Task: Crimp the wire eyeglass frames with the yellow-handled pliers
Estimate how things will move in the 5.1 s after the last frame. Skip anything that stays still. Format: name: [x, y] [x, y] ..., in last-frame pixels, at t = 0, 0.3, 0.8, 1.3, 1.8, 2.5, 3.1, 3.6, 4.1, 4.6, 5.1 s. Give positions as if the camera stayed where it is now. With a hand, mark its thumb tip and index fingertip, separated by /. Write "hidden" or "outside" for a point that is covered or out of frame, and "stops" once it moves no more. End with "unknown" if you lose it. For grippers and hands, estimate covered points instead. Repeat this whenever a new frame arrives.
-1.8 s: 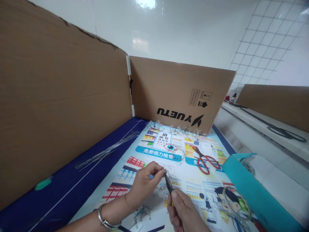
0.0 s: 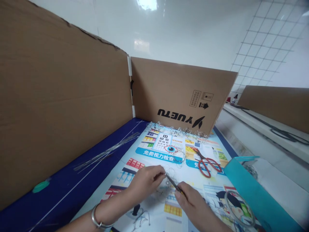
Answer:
yellow-handled pliers: [179, 189] [178, 188] [180, 190] [184, 183] [181, 179] [182, 181] stops
left hand: [163, 176]/[165, 178] [167, 175]/[167, 174] [167, 174]/[168, 181] [155, 166]/[155, 170] [154, 166]/[155, 166] [155, 168]/[157, 169] [156, 168]/[158, 168] [157, 166]/[159, 167] stops
right hand: [177, 192]/[181, 199] [177, 190]/[180, 199] [177, 190]/[179, 198] [182, 184]/[182, 186] [179, 180]/[180, 177] [180, 183]/[182, 181] [181, 184]/[182, 182] stops

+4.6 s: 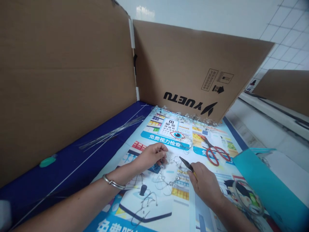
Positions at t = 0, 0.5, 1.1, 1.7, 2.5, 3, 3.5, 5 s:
linked silver wire frame piece: [171, 171] [171, 171] [173, 168] [174, 169] [172, 170] [172, 170] [170, 173] [167, 180]
left hand: [167, 153]/[167, 153] [167, 153]/[167, 152] [160, 161]/[170, 151] [167, 161]/[168, 158] [167, 160]/[166, 157] [168, 159]/[167, 158] [168, 160]/[168, 159] [168, 162]/[170, 160]

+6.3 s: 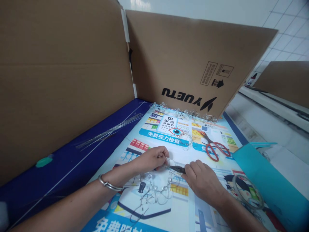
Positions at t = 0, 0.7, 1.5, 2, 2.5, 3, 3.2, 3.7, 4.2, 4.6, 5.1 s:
yellow-handled pliers: [183, 171] [182, 173] [186, 168] [185, 169] [185, 170] [184, 170] [184, 170] [190, 168] [179, 184] [179, 184] [180, 181]
left hand: [165, 161]/[169, 159] [165, 161]/[168, 160] [166, 161]/[171, 156] [167, 164]/[173, 163] [165, 163]/[170, 164] [166, 167]/[172, 166] [169, 168]/[173, 167] [170, 167]/[173, 167] [169, 167]/[171, 169] [169, 167]/[170, 171] [169, 165]/[169, 167]
right hand: [184, 174]/[188, 173] [183, 176]/[186, 174] [185, 172]/[186, 170] [185, 173]/[186, 171] [185, 174]/[187, 174] [185, 175]/[187, 174] [185, 174]/[187, 174] [189, 174]/[190, 172] [181, 193]/[183, 187] [182, 193]/[183, 188] [181, 189]/[184, 185]

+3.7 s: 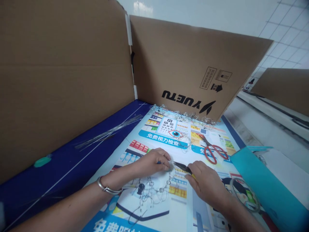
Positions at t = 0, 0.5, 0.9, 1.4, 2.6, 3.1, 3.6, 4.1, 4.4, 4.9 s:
yellow-handled pliers: [188, 170] [178, 186] [178, 186] [179, 183] [177, 176] stops
right hand: [187, 176]/[189, 174] [180, 195]/[181, 190] [180, 195]/[182, 190] [180, 192]/[182, 187] [178, 182]/[181, 176] [178, 183]/[181, 178] [180, 181]/[181, 180] stops

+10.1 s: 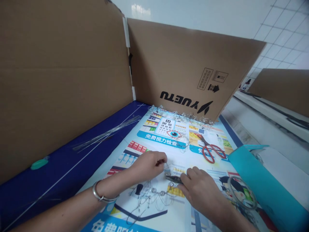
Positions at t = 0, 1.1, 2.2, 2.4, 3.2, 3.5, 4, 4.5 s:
left hand: [161, 163]/[166, 165] [164, 164]/[163, 169] [167, 167]/[169, 169] [168, 168]/[170, 171] [169, 168]/[169, 171] [169, 169]/[167, 172] [167, 171]/[167, 174] [167, 172]/[167, 174]

